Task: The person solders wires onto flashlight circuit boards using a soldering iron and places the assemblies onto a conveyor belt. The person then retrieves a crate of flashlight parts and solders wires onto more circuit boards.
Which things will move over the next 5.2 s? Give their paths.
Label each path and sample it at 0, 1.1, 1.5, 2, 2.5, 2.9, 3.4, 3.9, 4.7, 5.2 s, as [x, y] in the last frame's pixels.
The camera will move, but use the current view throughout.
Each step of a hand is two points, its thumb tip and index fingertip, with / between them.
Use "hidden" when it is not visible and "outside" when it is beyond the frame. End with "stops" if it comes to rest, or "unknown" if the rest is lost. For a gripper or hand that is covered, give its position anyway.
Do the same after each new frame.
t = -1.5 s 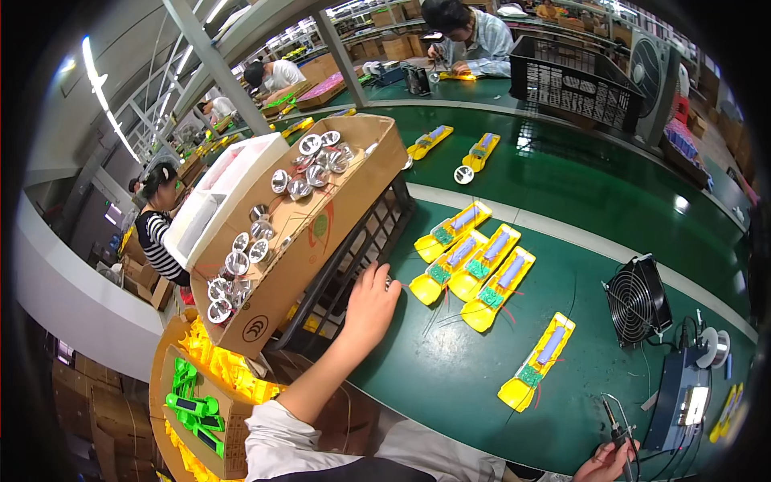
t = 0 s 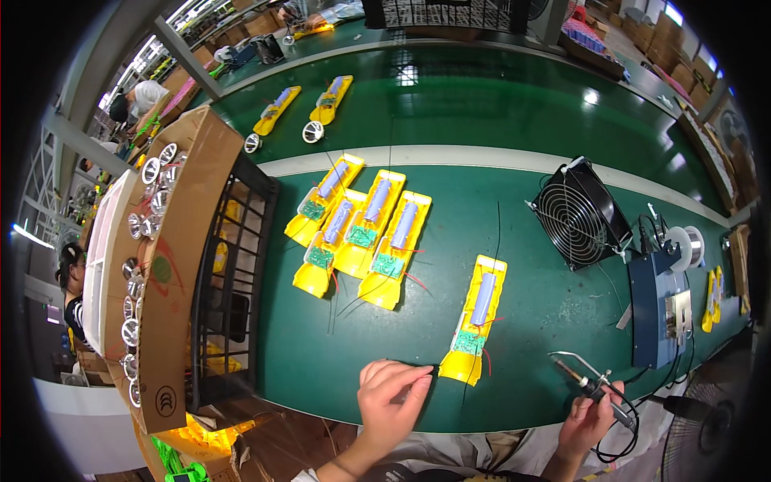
soldering iron: [595, 393] [535, 388] stops
left hand: [423, 377]/[423, 369] [457, 373]/[453, 376] [456, 371]/[451, 377] [457, 372]/[452, 377] [457, 372]/[453, 376] [458, 373]/[451, 376] [458, 372]/[452, 375] [457, 372]/[450, 377] [455, 366]/[452, 370] [456, 369]/[452, 371]
right hand: [609, 393]/[606, 390] [546, 387]/[555, 384] [546, 389]/[556, 383] [546, 388]/[557, 382] [549, 384]/[556, 380] [548, 387]/[557, 383] [549, 384]/[556, 383] [552, 386]/[559, 384] [543, 384]/[552, 380] [544, 385]/[553, 381]

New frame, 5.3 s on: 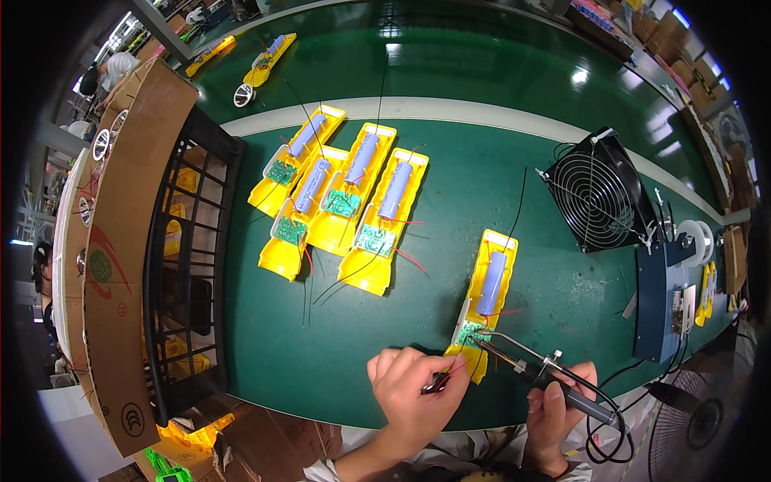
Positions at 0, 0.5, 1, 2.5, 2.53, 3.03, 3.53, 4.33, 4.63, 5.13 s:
soldering iron: [548, 381] [544, 379] [546, 380] [552, 406] [551, 406] [550, 407] [539, 411] stops
yellow flashlight housing with battery and circuit board: [484, 305] [484, 305] [484, 305] [464, 339] [463, 339] [467, 339] stops
silver reflector cup with wires: [436, 383] [434, 383] [434, 381] [405, 395] [405, 395] [408, 416] [414, 416] [425, 415] stops
left hand: [454, 360]/[451, 365] [454, 359]/[450, 365] [453, 357]/[450, 363] [420, 421]/[424, 413] [420, 424]/[425, 415] [425, 396]/[425, 394] [436, 392]/[433, 394] stops
right hand: [554, 382]/[562, 375] [553, 380]/[560, 373] [553, 381]/[560, 374] [564, 409]/[566, 398] [564, 409]/[567, 398] [559, 412]/[564, 399] [543, 413]/[557, 401] stops

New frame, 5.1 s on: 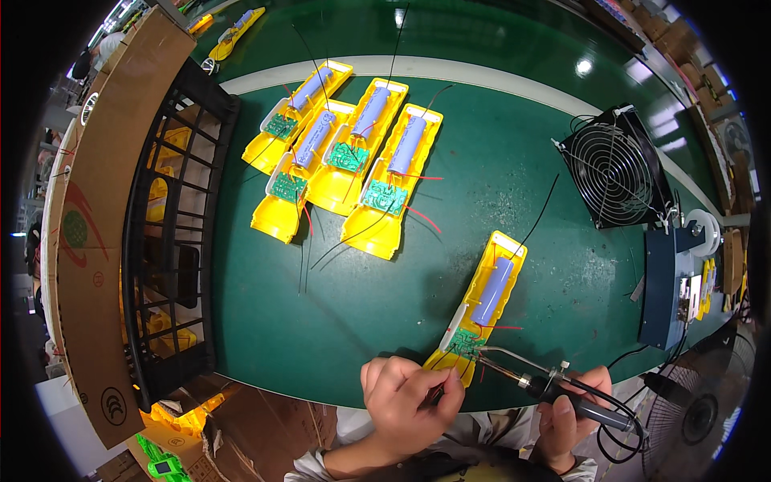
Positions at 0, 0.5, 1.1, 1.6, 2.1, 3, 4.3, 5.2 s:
soldering iron: [553, 393] [549, 390] [560, 391] [563, 386] [567, 386] [579, 375] [598, 321] [604, 307]
yellow flashlight housing with battery and circuit board: [482, 307] [482, 307] [482, 307] [482, 307] [477, 312] [474, 311] [310, 4] [310, 4]
yellow flashlight housing with battery and circuit board: [394, 180] [394, 180] [394, 180] [394, 180] [394, 180] [394, 180] [394, 180] [461, 233]
silver reflector cup with wires: [432, 395] [432, 396] [432, 394] [431, 387] [429, 385] [426, 383] [306, 40] [306, 40]
left hand: [445, 373]/[445, 375] [445, 374]/[445, 376] [444, 372]/[441, 372] [446, 366]/[445, 365] [437, 362]/[431, 356] [462, 370]/[423, 333] [338, 166]/[322, 161] [470, 304]/[463, 290]
right hand: [563, 397]/[572, 383] [560, 394]/[571, 379] [574, 392]/[578, 380] [575, 388]/[579, 378] [576, 389]/[578, 378] [589, 376]/[588, 368] [610, 325]/[601, 329] [616, 319]/[614, 321]

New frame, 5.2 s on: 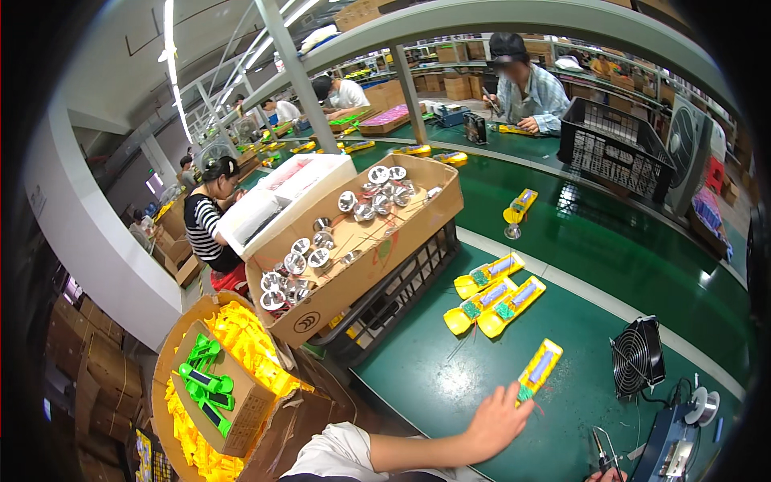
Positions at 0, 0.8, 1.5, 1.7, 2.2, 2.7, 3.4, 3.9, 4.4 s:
soldering iron: [605, 458] hidden hidden hidden hidden [596, 444] [607, 467] [605, 454] [603, 451]
yellow flashlight housing with battery and circuit board: [536, 374] [534, 391] stops
bunch of silver reflector cups: [373, 195] [389, 194] [395, 200] [396, 201] [365, 186] [424, 332] stops
silver reflector cup with wires: hidden hidden hidden hidden hidden hidden [448, 358] [443, 338] [457, 369]
left hand: [521, 416]/[522, 404] [409, 215]/[385, 179] [403, 215]/[400, 198] [394, 211]/[391, 198] [366, 186]/[362, 180] [430, 331]/[429, 318] [406, 354]/[413, 339] [438, 361]/[438, 357] [480, 427]/[480, 425]

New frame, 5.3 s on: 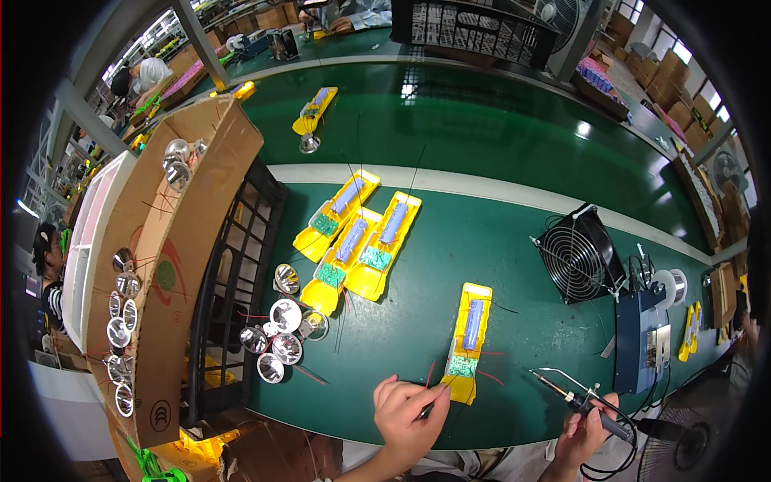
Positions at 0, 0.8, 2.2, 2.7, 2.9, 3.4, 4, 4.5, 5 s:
soldering iron: [583, 406] [532, 393] [537, 391] [543, 395] [547, 395] [552, 402] [539, 440] [542, 441] [517, 432]
yellow flashlight housing with battery and circuit board: [467, 342] [467, 342] [467, 342] [467, 342] [467, 342] [467, 342] [452, 368] stops
silver reflector cup with wires: [425, 411] [419, 402] hidden hidden hidden hidden hidden [388, 424] [393, 421]
left hand: [445, 393]/[442, 390] [452, 393]/[448, 391] [454, 394]/[450, 391] [451, 393]/[450, 390] [451, 393]/[449, 390] [447, 388]/[445, 383] [411, 414]/[413, 399] [403, 408]/[404, 407] [426, 419]/[425, 415]
right hand: [597, 407]/[596, 403] [541, 391]/[550, 389] [545, 390]/[554, 385] [551, 393]/[563, 391] [555, 394]/[568, 390] [563, 401]/[569, 395] [549, 443]/[558, 431] [553, 447]/[559, 434] [524, 435]/[540, 424]

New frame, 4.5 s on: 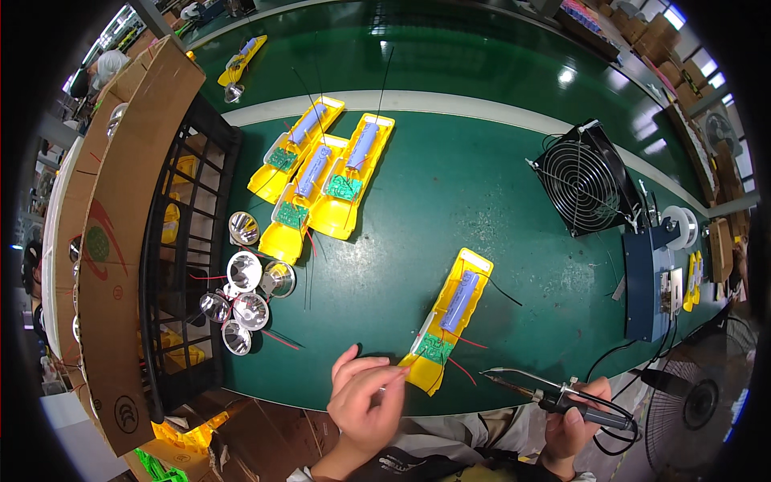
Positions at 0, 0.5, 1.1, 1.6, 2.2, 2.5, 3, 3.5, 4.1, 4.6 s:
soldering iron: [560, 402] [533, 395] [529, 389] [528, 389] [530, 390] [527, 388] [548, 398] [572, 391] [583, 344] [578, 310]
yellow flashlight housing with battery and circuit board: [448, 321] [448, 321] [448, 321] [448, 321] [448, 321] [448, 321] [448, 321] [445, 323] [375, 27] [334, 24]
silver reflector cup with wires: [377, 396] [386, 391] [391, 392] [390, 392] [390, 392] [388, 391] [389, 389] [399, 395] [339, 175] [316, 66]
left hand: [394, 373]/[395, 372] [423, 383]/[421, 379] [425, 385]/[423, 381] [425, 386]/[423, 382] [426, 385]/[423, 382] [426, 384]/[421, 381] [423, 380]/[420, 374] [427, 380]/[400, 351] [380, 76]/[343, 62] [343, 39]/[313, 29]
right hand: [574, 409]/[578, 393] [543, 398]/[558, 383] [535, 389]/[552, 379] [535, 390]/[552, 378] [535, 391]/[553, 378] [537, 389]/[544, 383] [561, 403]/[571, 385] [585, 396]/[584, 380] [590, 350]/[589, 347] [596, 326]/[596, 328]

